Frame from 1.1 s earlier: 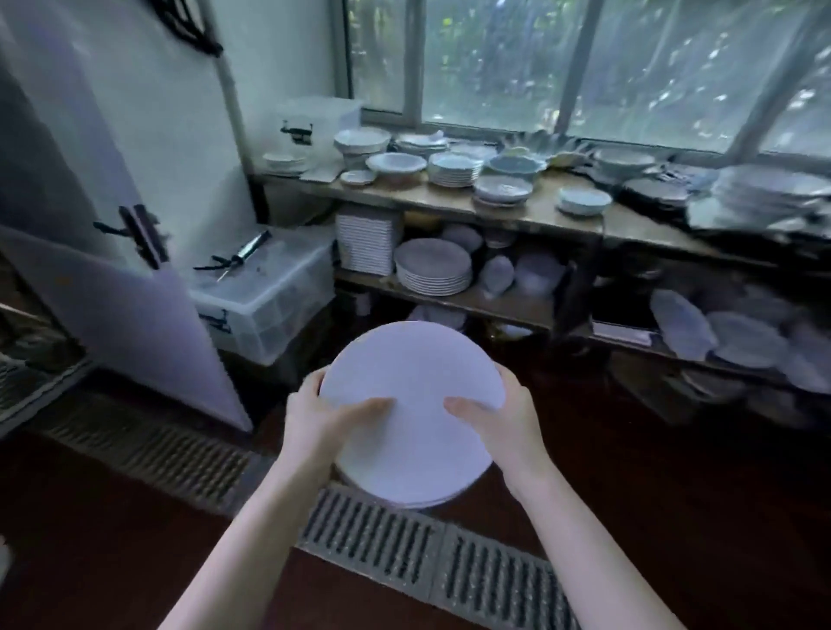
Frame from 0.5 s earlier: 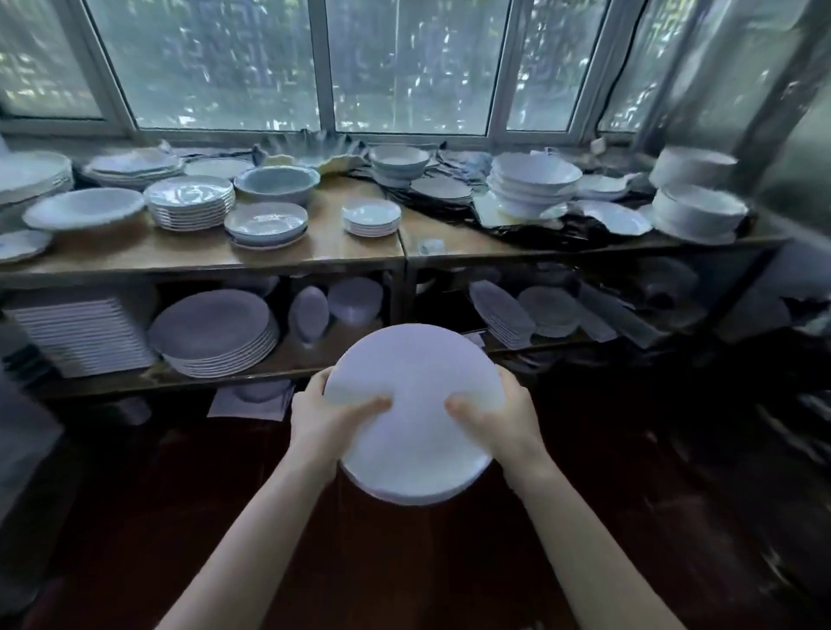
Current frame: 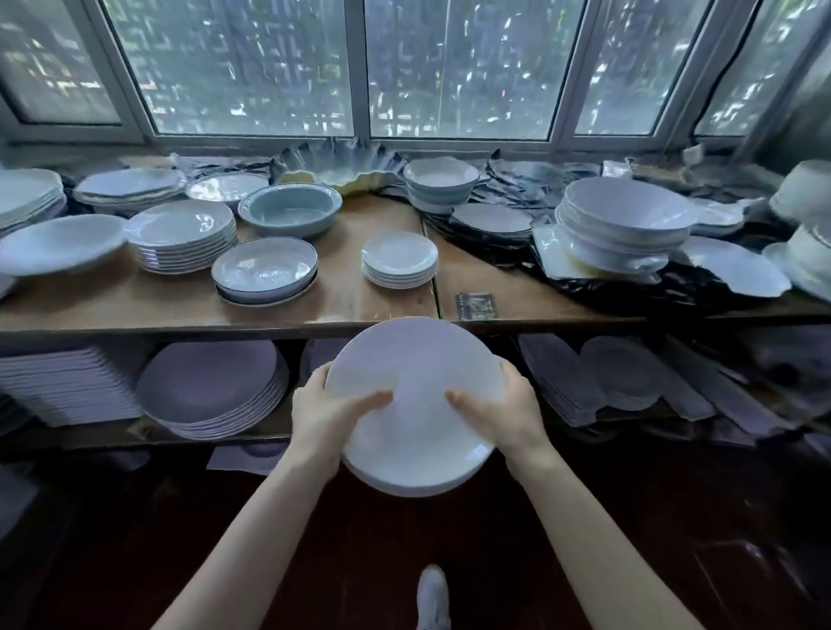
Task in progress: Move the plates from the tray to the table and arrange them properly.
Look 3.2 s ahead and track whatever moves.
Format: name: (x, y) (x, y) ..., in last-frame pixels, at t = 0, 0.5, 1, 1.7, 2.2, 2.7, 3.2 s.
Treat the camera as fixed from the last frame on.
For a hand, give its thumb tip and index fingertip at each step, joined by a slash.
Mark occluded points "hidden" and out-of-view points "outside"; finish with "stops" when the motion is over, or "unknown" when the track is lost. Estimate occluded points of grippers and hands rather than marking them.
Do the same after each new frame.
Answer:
stack of round white plates: (415, 404) (417, 269) (404, 245) stops
left hand: (393, 396)/(359, 366) (405, 265)/(378, 257) (394, 236)/(375, 237) (388, 238)/(370, 238) (386, 241)/(366, 240) (387, 242)/(366, 245) (388, 223)/(377, 225)
right hand: (449, 393)/(473, 361) (439, 254)/(453, 246) (420, 241)/(434, 235) (414, 242)/(424, 234) (413, 242)/(424, 240) (412, 243)/(424, 243) (418, 228)/(431, 246)

